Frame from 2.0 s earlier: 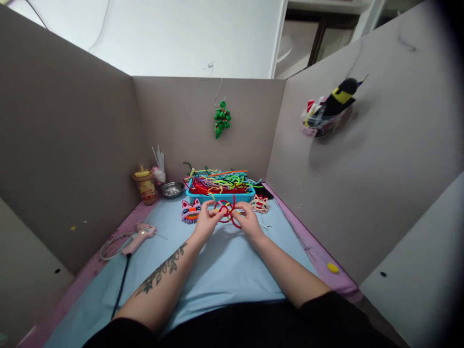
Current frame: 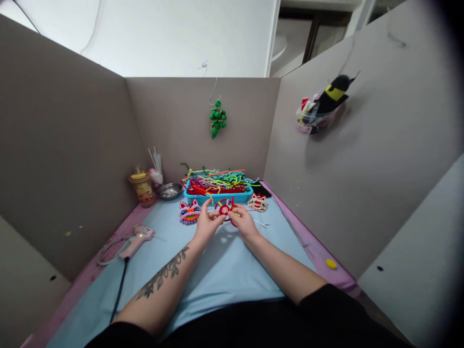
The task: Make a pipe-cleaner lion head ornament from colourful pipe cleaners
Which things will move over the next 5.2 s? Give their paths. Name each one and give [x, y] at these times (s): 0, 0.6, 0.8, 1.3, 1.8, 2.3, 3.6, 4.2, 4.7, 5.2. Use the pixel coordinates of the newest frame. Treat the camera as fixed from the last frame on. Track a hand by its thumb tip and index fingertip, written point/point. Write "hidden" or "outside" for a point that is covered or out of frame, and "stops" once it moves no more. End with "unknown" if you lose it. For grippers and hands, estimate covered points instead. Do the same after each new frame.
right hand: [229, 211]/[230, 215] [233, 210]/[233, 209] [237, 210]/[234, 206] [235, 213]/[230, 212] [234, 214]/[231, 215] [229, 215]/[229, 217] [230, 215]/[230, 214] [229, 219]/[223, 219] [224, 225]/[218, 225] [232, 215]/[228, 210]

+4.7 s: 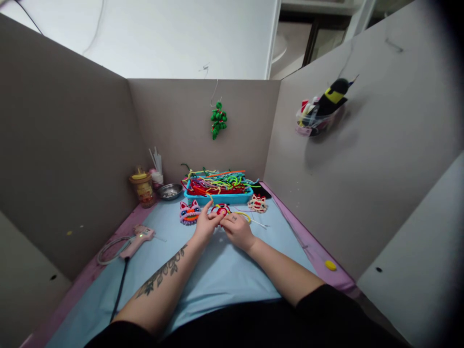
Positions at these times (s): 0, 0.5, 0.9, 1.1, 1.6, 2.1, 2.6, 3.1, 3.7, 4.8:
right hand: [224, 226]/[218, 225] [231, 216]/[228, 211] [228, 217]/[225, 219] [228, 218]/[224, 220] [229, 215]/[228, 217] [227, 216]/[227, 219] [227, 217]/[228, 224] [225, 219]/[226, 216] [227, 214]/[227, 216] [231, 213]/[229, 215]

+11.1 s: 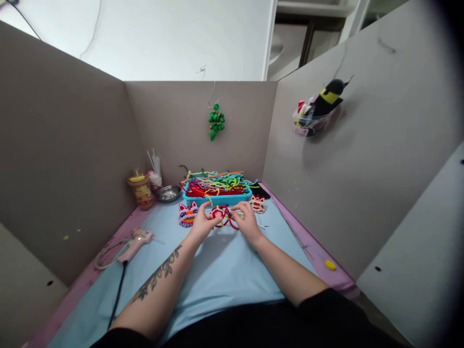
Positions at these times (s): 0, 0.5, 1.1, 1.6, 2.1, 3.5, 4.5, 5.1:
left hand: [223, 217]/[212, 204] [224, 217]/[213, 204] [225, 218]/[215, 205] [221, 214]/[211, 204] [221, 214]/[212, 205] [225, 222]/[218, 209] [226, 230]/[224, 212] [225, 229]/[223, 210]
right hand: [231, 211]/[230, 211] [228, 215]/[224, 214] [226, 216]/[228, 222] [223, 219]/[224, 216] [223, 217]/[221, 214] [230, 212]/[227, 212] [229, 219]/[228, 221] [227, 224]/[227, 224]

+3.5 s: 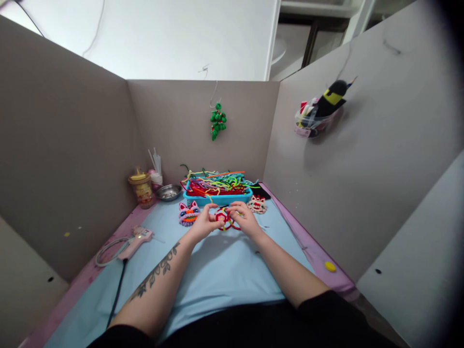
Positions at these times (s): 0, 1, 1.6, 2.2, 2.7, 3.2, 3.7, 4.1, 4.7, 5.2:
right hand: [230, 212]/[227, 211] [229, 219]/[228, 221] [228, 224]/[227, 223] [230, 211]/[228, 212] [226, 213]/[226, 215] [226, 214]/[226, 217] [229, 212]/[229, 211] [230, 215]/[227, 212] [225, 217]/[225, 221] [227, 220]/[222, 216]

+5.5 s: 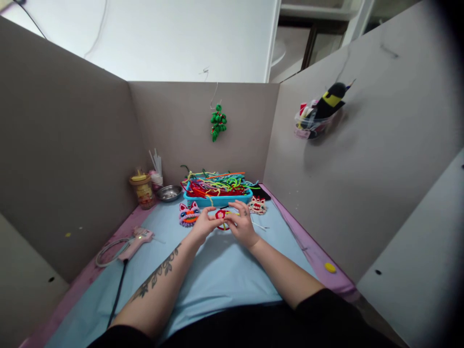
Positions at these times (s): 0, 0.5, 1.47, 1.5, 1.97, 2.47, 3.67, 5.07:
left hand: [225, 219]/[217, 210] [225, 222]/[217, 209] [228, 220]/[214, 203] [228, 220]/[214, 203] [226, 219]/[218, 203] [224, 218]/[209, 200] stops

